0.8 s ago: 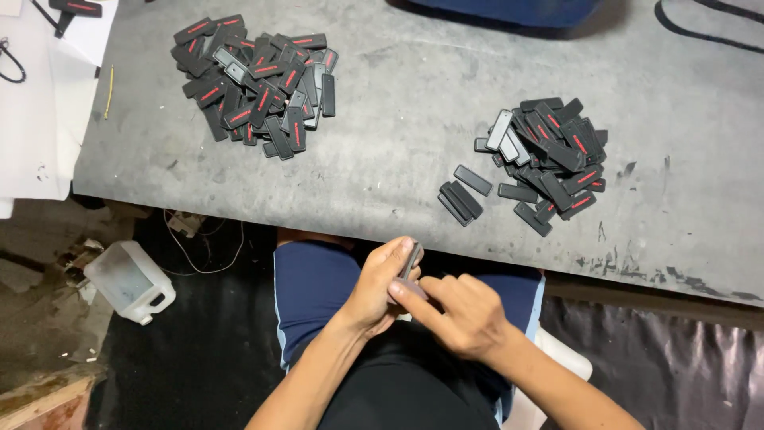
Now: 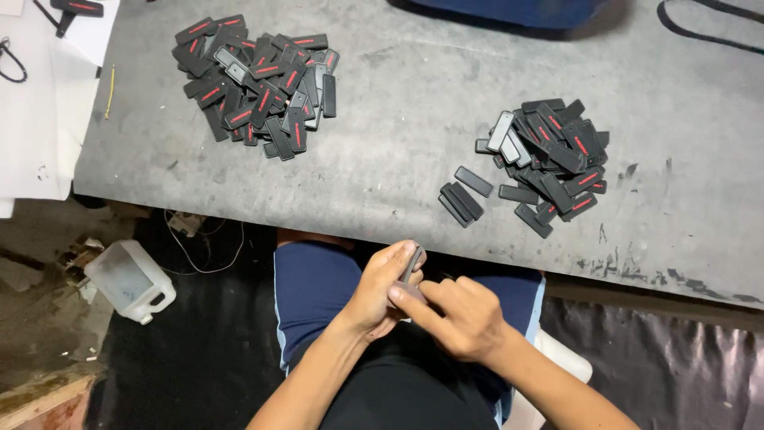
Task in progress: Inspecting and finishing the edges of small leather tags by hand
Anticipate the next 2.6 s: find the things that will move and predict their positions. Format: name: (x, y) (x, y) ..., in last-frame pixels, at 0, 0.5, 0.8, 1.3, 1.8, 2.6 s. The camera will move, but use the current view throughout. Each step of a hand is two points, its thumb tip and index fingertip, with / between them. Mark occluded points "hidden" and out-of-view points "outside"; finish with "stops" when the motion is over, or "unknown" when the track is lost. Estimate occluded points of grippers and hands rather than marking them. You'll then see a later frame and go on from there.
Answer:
stack of black leather tags with red stripe: (407, 272) (408, 274) (409, 274) (406, 273) (411, 279) (419, 283)
small piece of sandpaper: (411, 290) (420, 284) (417, 289) (420, 286) (475, 215) (460, 264)
left hand: (413, 242)/(415, 265) (415, 242)/(416, 268) (416, 240)/(409, 270) (412, 241)/(417, 268) (410, 245)/(416, 268) (411, 262)/(410, 270)
right hand: (421, 308)/(398, 291) (425, 295)/(402, 280) (423, 302)/(403, 287) (427, 305)/(402, 285) (481, 225)/(471, 192) (431, 269)/(443, 213)

